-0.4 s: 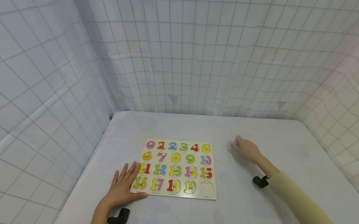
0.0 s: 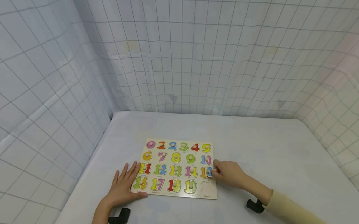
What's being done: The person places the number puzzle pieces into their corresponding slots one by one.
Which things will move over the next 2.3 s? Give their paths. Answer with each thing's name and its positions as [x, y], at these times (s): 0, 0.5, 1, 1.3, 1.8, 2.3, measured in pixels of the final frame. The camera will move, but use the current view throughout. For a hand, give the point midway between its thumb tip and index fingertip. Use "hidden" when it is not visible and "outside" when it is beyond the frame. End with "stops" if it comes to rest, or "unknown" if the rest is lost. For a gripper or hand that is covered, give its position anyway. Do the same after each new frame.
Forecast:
blue number 20 puzzle piece: [211, 172] [207, 188] stops
right hand: [209, 172] [203, 190] stops

